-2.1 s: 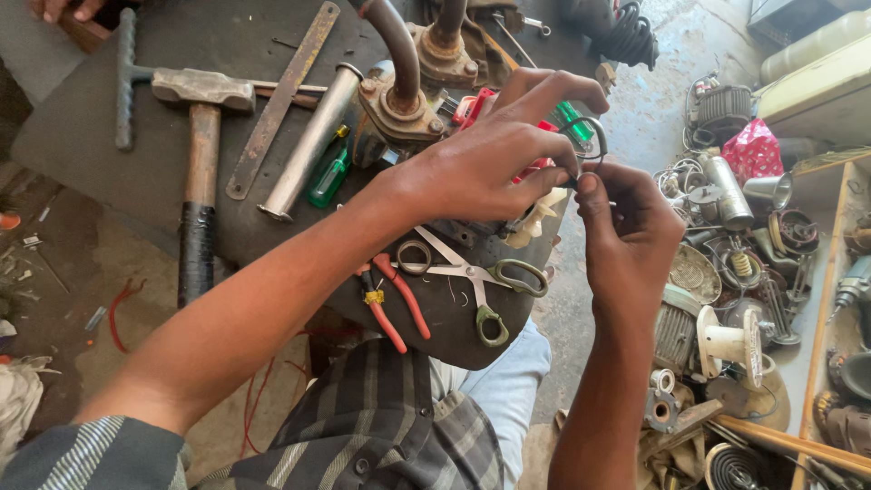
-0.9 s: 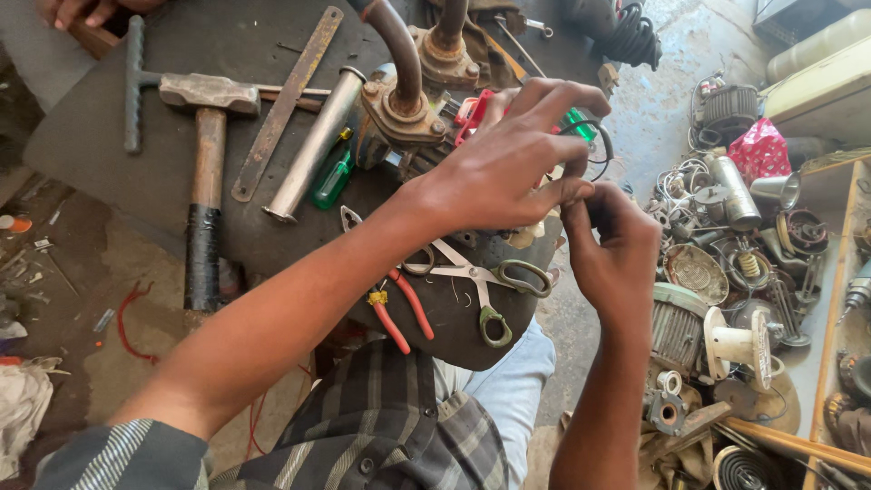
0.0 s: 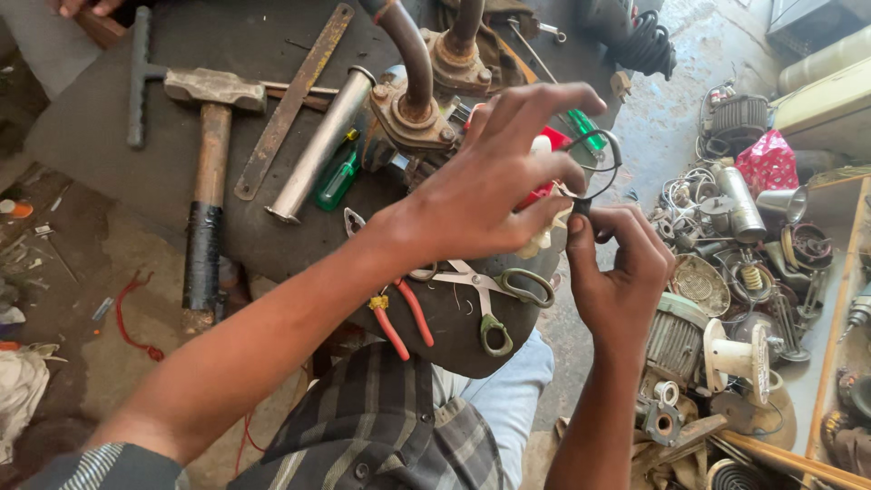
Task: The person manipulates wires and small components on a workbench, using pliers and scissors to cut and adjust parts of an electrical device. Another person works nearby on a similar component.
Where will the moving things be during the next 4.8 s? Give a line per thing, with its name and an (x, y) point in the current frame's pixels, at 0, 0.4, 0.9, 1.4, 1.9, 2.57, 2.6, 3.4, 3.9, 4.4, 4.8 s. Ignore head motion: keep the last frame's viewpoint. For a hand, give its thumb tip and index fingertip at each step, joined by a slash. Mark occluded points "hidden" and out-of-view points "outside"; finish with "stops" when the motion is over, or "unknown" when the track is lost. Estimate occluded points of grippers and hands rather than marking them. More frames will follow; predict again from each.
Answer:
black insulated wire: (612, 143) (612, 146) (619, 120) (609, 121) (607, 132) (612, 133) (612, 133) (617, 142) (619, 135) (609, 130) (617, 132)
left hand: (551, 205)/(559, 193) (565, 219)/(573, 197) (593, 172)/(575, 174) (594, 177)/(582, 172) (552, 216)/(577, 176) (553, 188)/(545, 183) (553, 189)/(544, 185) (553, 185)/(544, 180) (569, 183)/(557, 168) (560, 160)/(571, 144) (553, 176)/(568, 159)
right hand: (574, 216)/(587, 222) (576, 220)/(586, 214) (584, 194)/(593, 190) (566, 195)/(579, 192) (590, 201)/(611, 178) (589, 179)/(643, 174) (591, 178)/(649, 179) (578, 193)/(633, 191) (577, 193)/(612, 178) (583, 188)/(589, 172) (589, 186)/(596, 177)

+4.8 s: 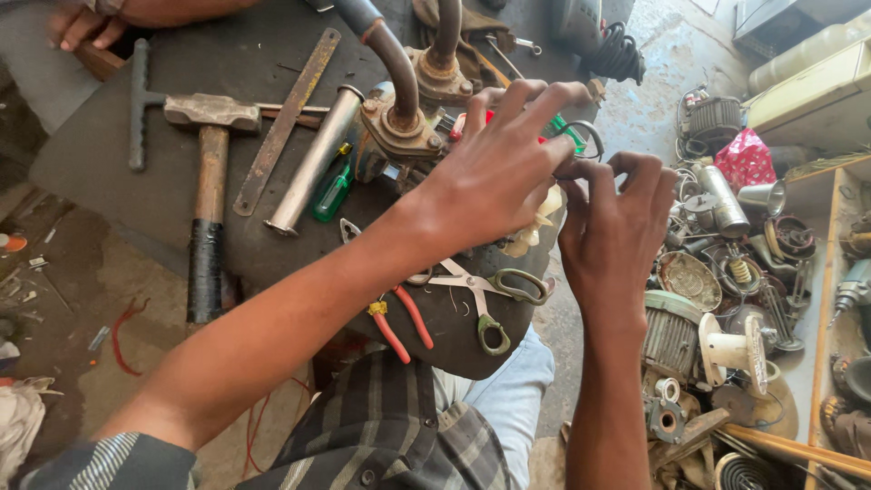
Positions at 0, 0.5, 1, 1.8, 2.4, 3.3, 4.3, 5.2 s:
left hand: (537, 178)/(550, 161) (546, 183)/(560, 171) (534, 182)/(546, 178) (534, 177)/(540, 161) (534, 201)/(552, 172) (536, 193)/(541, 189) (564, 120)/(559, 121) (558, 124)/(554, 123)
right hand: (572, 186)/(578, 176) (584, 197)/(586, 185) (600, 197)/(586, 181) (571, 188)/(570, 182) (557, 196)/(573, 192) (566, 204)/(578, 186) (584, 183)/(568, 187) (586, 196)/(571, 197)

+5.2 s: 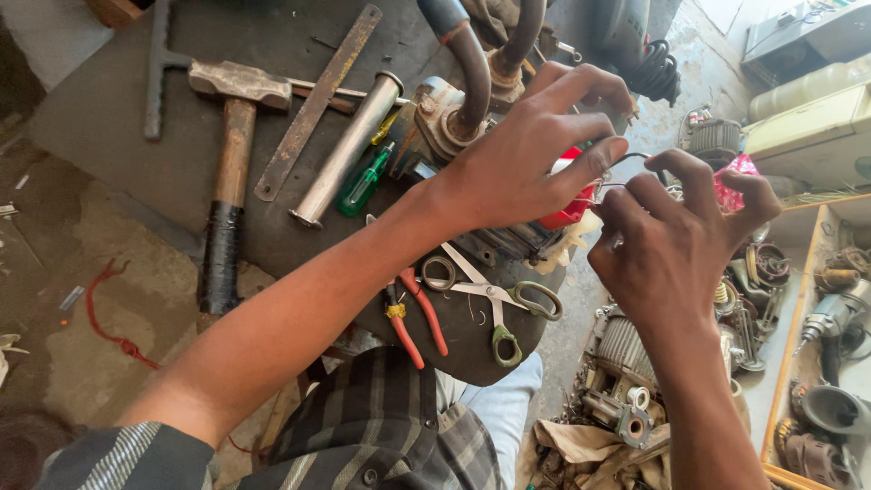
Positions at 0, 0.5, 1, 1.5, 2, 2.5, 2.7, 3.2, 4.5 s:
black insulated wire: (640, 157) (650, 165) (637, 167) (622, 148) (624, 144) (639, 155) (640, 149) (610, 145) (619, 146)
left hand: (619, 150)/(610, 145) (588, 235)/(587, 219) (564, 213)/(580, 185) (549, 212)/(580, 150) (536, 219)/(574, 153) (535, 228)/(586, 148) (532, 223)/(583, 147) (523, 219)/(564, 150) (528, 218)/(568, 152)
right hand: (622, 220)/(608, 220) (616, 235)/(628, 232) (575, 191)/(579, 203) (557, 170)/(564, 184) (561, 167)/(573, 186) (544, 200)/(587, 198) (556, 183)/(582, 192) (555, 175)/(563, 184) (573, 174)/(573, 195)

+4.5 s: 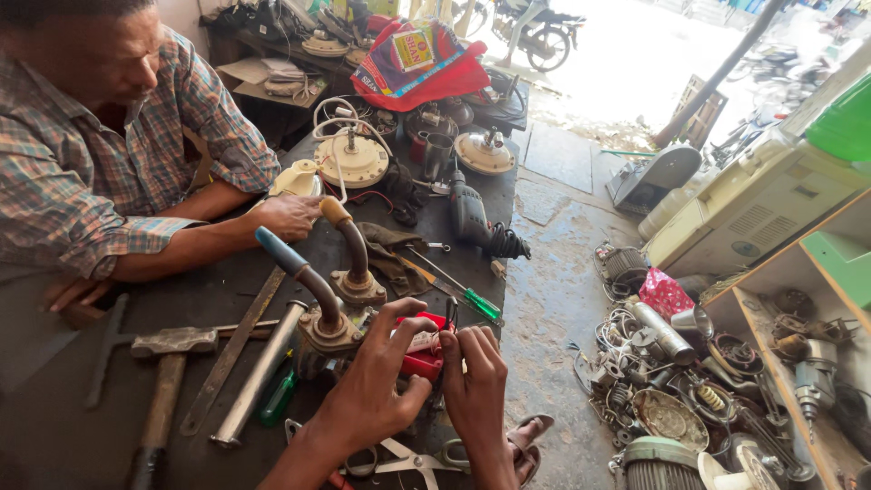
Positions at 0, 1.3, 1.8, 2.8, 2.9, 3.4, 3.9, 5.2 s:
left hand: (418, 378)/(427, 320) (421, 379)/(429, 310) (454, 361)/(436, 338) (450, 345)/(430, 325) (451, 346)/(429, 329) (446, 343)/(437, 324) (439, 344)/(436, 333) (458, 345)/(454, 330)
right hand: (445, 333)/(454, 349) (445, 355)/(457, 373) (490, 430)/(492, 453) (497, 428)/(493, 458) (497, 433)/(492, 465) (479, 426)/(480, 454) (448, 348)/(459, 343) (446, 343)/(450, 338)

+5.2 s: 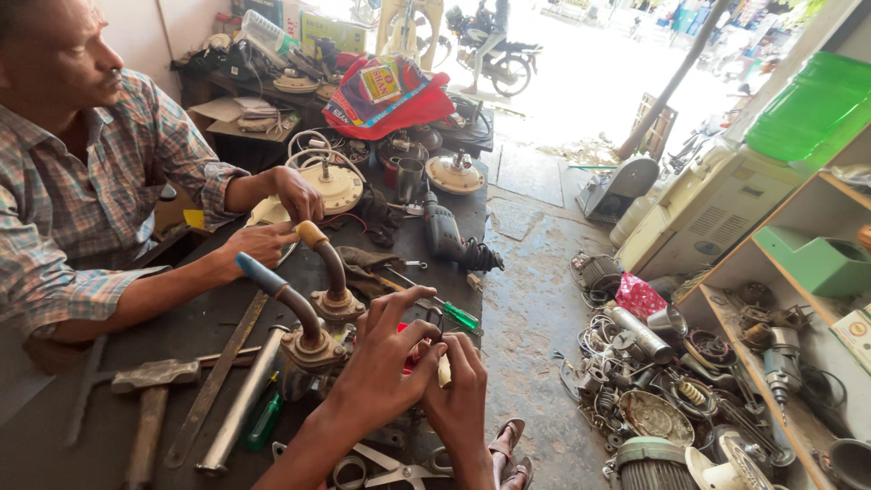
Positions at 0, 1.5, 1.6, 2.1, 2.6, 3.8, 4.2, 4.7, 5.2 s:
black insulated wire: (440, 321) (452, 320) (449, 320) (442, 343) hidden (415, 340) stops
thin bare copper wire: hidden hidden (463, 360) (476, 340) (456, 351) (455, 347) hidden hidden hidden
left hand: (438, 353)/(434, 340) (442, 338)/(438, 309) (439, 345)/(438, 305) (445, 321)/(459, 310) (434, 357)/(429, 344) (438, 354)/(434, 345) (440, 371)/(441, 363) (434, 366)/(432, 357) (437, 369)/(433, 360)
right hand: (428, 354)/(431, 349) (446, 367)/(459, 368) (460, 365)/(479, 354) (466, 342)/(483, 328) (472, 351)/(488, 344) (475, 355)/(481, 353) (486, 332)/(506, 313) (476, 375)/(512, 367) (471, 353)/(501, 355)

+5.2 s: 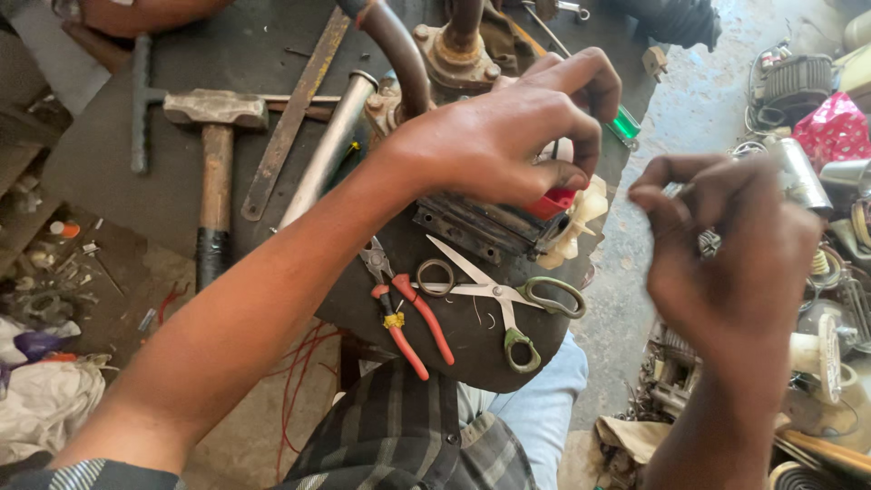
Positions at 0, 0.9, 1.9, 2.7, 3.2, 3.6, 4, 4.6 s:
black insulated wire: (555, 150) (557, 146) hidden (578, 164) stops
thin bare copper wire: hidden hidden (629, 170) (623, 175) (619, 179) (606, 190) (618, 217) (627, 217)
left hand: (570, 192)/(567, 177) (574, 175)/(576, 165) (621, 178)/(609, 153) (590, 189)/(589, 181) (587, 188)/(581, 180) (591, 182)/(581, 171) (587, 191)/(577, 184) (590, 191)/(587, 179)
right hand: (642, 189)/(704, 211) (595, 207)/(617, 178) (628, 182)/(635, 182) (633, 189)/(639, 178) (634, 201)/(622, 188) (625, 203)/(632, 195) (626, 188)/(615, 201) (621, 213)/(628, 184)

